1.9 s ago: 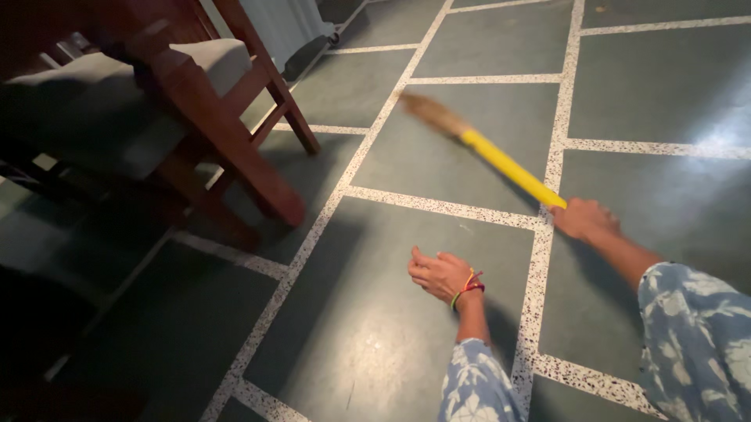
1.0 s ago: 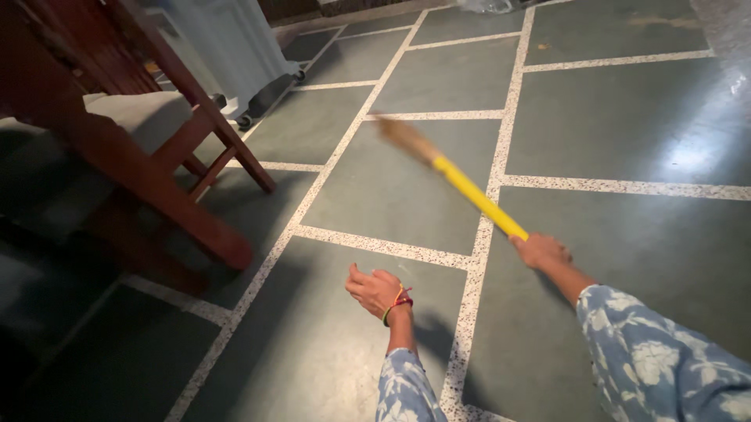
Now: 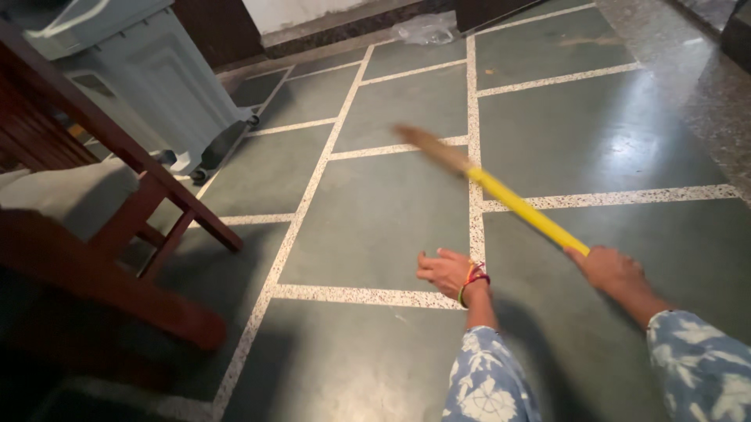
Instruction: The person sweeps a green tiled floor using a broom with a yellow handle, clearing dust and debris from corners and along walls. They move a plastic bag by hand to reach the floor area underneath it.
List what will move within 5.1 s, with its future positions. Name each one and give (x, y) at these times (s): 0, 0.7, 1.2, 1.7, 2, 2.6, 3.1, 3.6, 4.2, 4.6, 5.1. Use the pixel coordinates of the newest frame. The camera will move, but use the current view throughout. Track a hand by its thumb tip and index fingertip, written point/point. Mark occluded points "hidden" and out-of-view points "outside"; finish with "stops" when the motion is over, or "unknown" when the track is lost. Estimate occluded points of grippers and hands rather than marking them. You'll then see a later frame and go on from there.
grass broom with yellow handle: (490, 186) (488, 204) (470, 169) (385, 167) (303, 223) (384, 153) (293, 225) (341, 166) (340, 166) (485, 101) (449, 130)
left hand: (439, 248)/(421, 252) (475, 229)/(461, 232) (482, 225)/(468, 224) (400, 224)/(390, 227) (343, 236)/(335, 242) (341, 240)/(326, 240) (331, 223)/(316, 228) (321, 230)/(307, 234) (370, 165)/(360, 167) (392, 163)/(382, 163) (404, 152)/(395, 155)
right hand: (567, 248)/(594, 259) (598, 259)/(634, 267) (556, 217)/(593, 225) (453, 201)/(485, 212) (377, 227)/(404, 228) (406, 187)/(419, 213) (364, 235)/(385, 237) (375, 205)/(393, 227) (403, 180)/(426, 186) (503, 149)/(515, 183) (505, 163)/(536, 177)

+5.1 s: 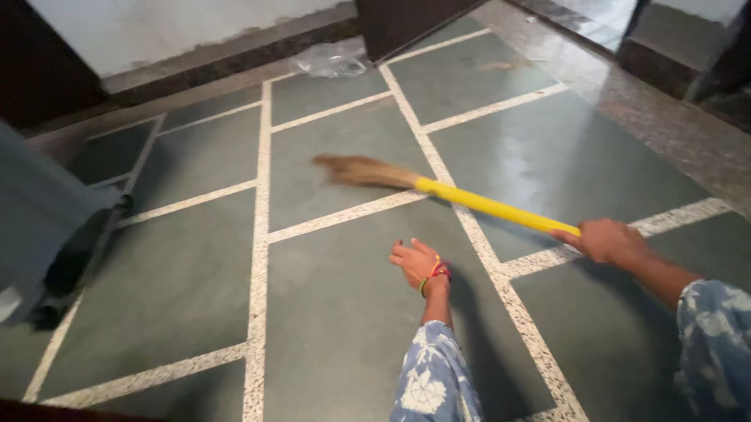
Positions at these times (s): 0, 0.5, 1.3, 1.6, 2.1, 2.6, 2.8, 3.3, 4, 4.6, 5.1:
grass broom with yellow handle: (452, 195) (356, 184) (444, 130) (415, 172) (446, 128) (403, 154) (448, 118) (365, 156) (479, 116) (527, 104) (548, 119)
left hand: (412, 239)/(397, 243) (348, 255)/(334, 263) (393, 233)/(376, 239) (451, 211)/(437, 218) (423, 200)/(410, 209) (463, 169)/(448, 175) (427, 175)/(415, 182) (438, 140)/(426, 142) (455, 146)/(442, 145) (460, 141)/(446, 143) (540, 170)/(523, 181)
right hand: (553, 233)/(583, 239) (415, 228)/(435, 242) (487, 189)/(498, 193) (506, 208)/(512, 203) (472, 191)/(485, 199) (480, 186)/(482, 198) (475, 170)/(492, 193) (457, 171)/(462, 169) (545, 166)/(560, 168) (586, 167)/(606, 182) (618, 189)/(643, 213)

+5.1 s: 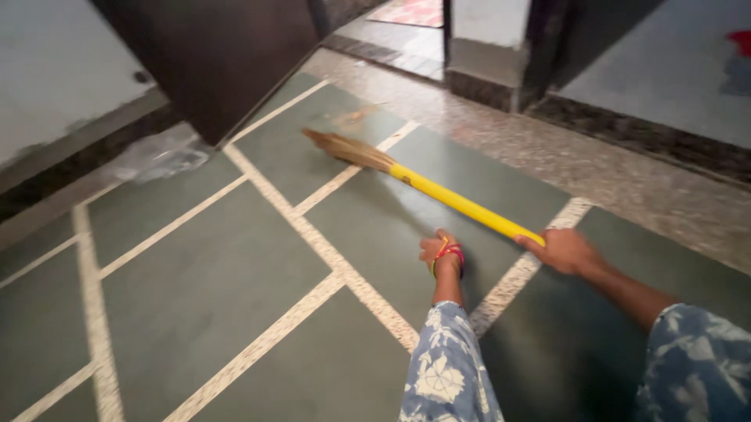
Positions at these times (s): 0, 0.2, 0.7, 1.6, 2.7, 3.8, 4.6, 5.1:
grass broom with yellow handle: (422, 184) (472, 170) (684, 211) (581, 201) (496, 175) outside outside (653, 238)
left hand: (436, 233)/(425, 248) (526, 216)/(531, 237) (642, 241)/(646, 267) (668, 243)/(657, 247) (488, 231)/(483, 248) (693, 238)/(674, 253) outside (736, 316)/(700, 308)
right hand: (519, 242)/(548, 253) (579, 244)/(607, 267) outside (715, 315)/(736, 326) (536, 253)/(556, 264) outside outside outside

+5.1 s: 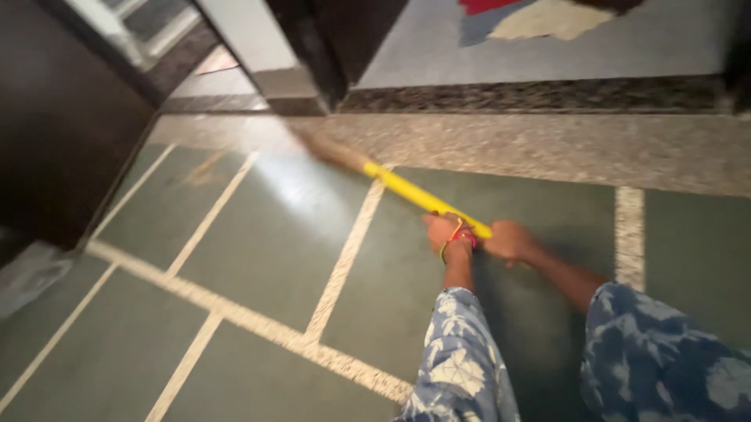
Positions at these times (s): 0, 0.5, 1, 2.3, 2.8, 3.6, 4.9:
grass broom with yellow handle: (393, 182) (375, 212) (337, 218) (355, 226) (309, 247) (211, 286) (363, 259)
left hand: (445, 213)/(432, 217) (344, 265)/(336, 280) (347, 259)/(366, 270) (331, 321)/(323, 311) (262, 305)/(264, 299) (189, 344)/(185, 343) (293, 298)/(288, 281)
right hand: (481, 246)/(495, 249) (424, 293)/(429, 296) (365, 296)/(373, 306) (334, 267)/(343, 280) (279, 276)/(285, 285) (213, 315)/(231, 328) (244, 273)/(267, 266)

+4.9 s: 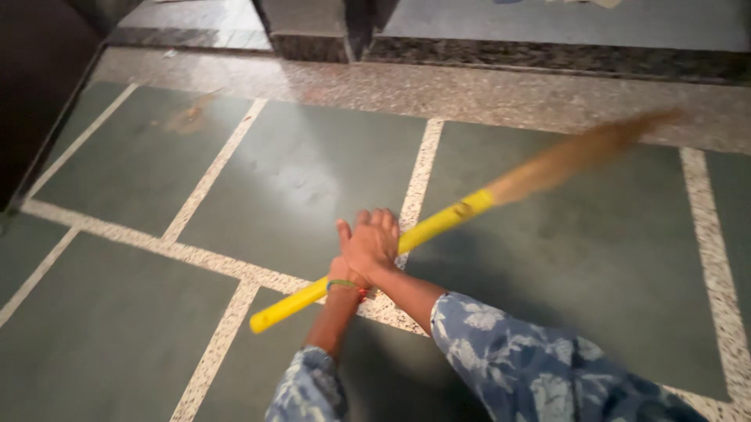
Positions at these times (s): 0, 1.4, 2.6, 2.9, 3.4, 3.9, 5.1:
grass broom with yellow handle: (458, 213) (473, 223) (325, 246) (265, 236) (371, 232) (242, 258) (236, 258)
left hand: (373, 258)/(361, 241) (381, 247)/(384, 241) (284, 327)/(271, 320) (254, 304)/(246, 308) (303, 289)/(297, 287) (235, 333)/(227, 337) (193, 345)/(179, 346)
right hand: (340, 225)/(361, 219) (445, 197)/(454, 213) (321, 240)/(342, 243) (326, 235)/(343, 239) (337, 226)/(350, 227) (297, 274)/(304, 270) (260, 258)/(274, 262)

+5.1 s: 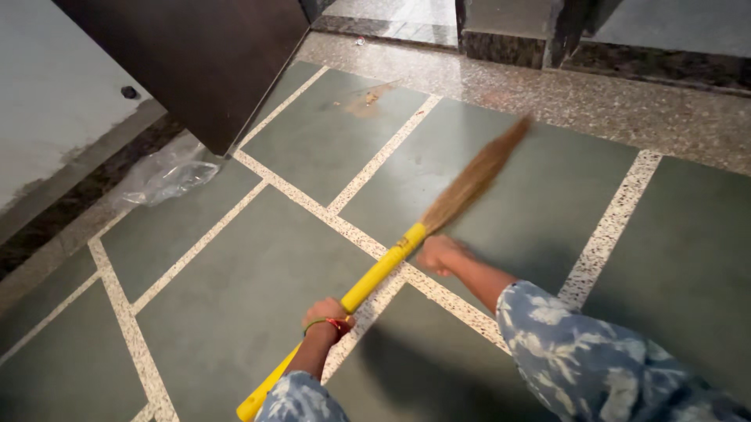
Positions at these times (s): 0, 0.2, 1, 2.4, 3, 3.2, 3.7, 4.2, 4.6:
grass broom with yellow handle: (399, 251) (361, 227) (453, 211) (409, 151) (412, 152) (409, 170) (395, 158) (408, 212) (392, 167)
left hand: (348, 319)/(335, 314) (329, 287)/(320, 286) (397, 259)/(392, 254) (370, 225)/(359, 229) (377, 219)/(366, 229) (363, 214)/(353, 235) (348, 202)/(341, 210) (317, 203)/(300, 204) (271, 215)/(253, 214)
right hand: (422, 258)/(434, 266) (428, 254)/(438, 263) (432, 233)/(441, 233) (392, 169)/(398, 184) (393, 184)/(413, 183) (387, 202)/(408, 196) (408, 189)/(423, 179) (433, 224)/(450, 214) (409, 191)/(434, 190)

